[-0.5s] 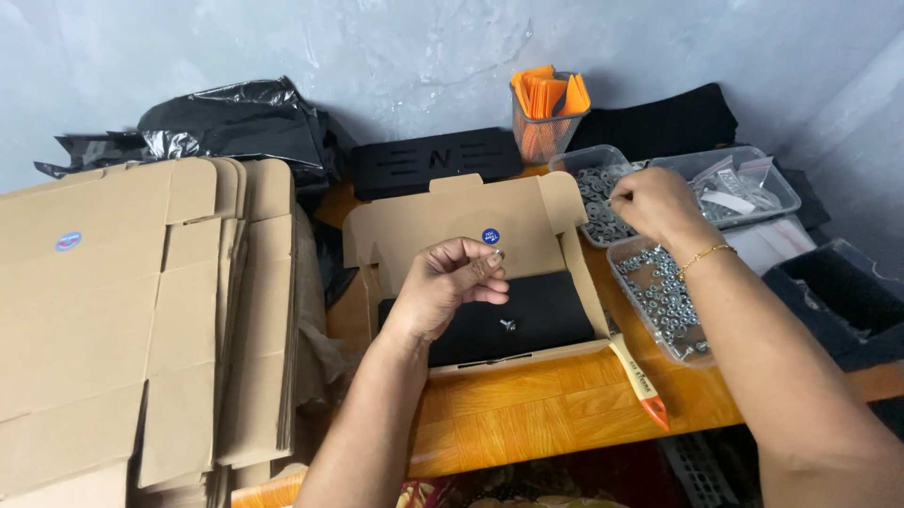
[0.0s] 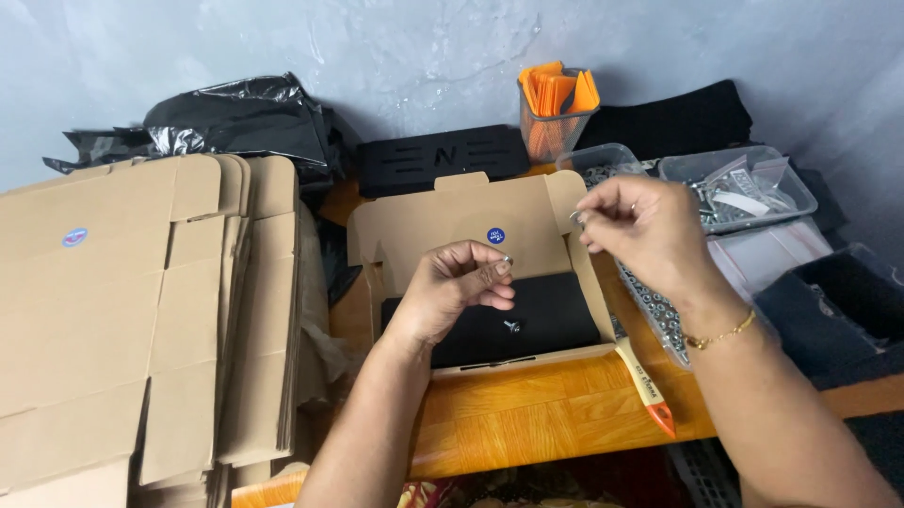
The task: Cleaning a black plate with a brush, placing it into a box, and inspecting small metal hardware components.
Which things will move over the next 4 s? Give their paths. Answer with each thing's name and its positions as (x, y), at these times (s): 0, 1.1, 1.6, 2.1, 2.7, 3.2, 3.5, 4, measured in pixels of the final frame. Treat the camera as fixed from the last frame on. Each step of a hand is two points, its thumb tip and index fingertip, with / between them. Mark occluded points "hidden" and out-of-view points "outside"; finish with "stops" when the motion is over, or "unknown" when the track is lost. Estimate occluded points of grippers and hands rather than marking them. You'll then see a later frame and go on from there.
small metal washer: (578, 217) (507, 264) (515, 270) (503, 272) (493, 269) hidden hidden hidden
left hand: (508, 266)/(508, 265) (512, 275)/(516, 272) (509, 274)/(514, 254) (498, 260)/(507, 256) (481, 270)/(505, 262) (503, 262)/(512, 265) stops
right hand: (587, 223)/(578, 211) (517, 274)/(509, 264) (507, 283)/(517, 258) (563, 261)/(564, 253) (662, 320)/(661, 294) (687, 312)/(670, 294) (681, 297)/(675, 281) (652, 313)/(640, 285)

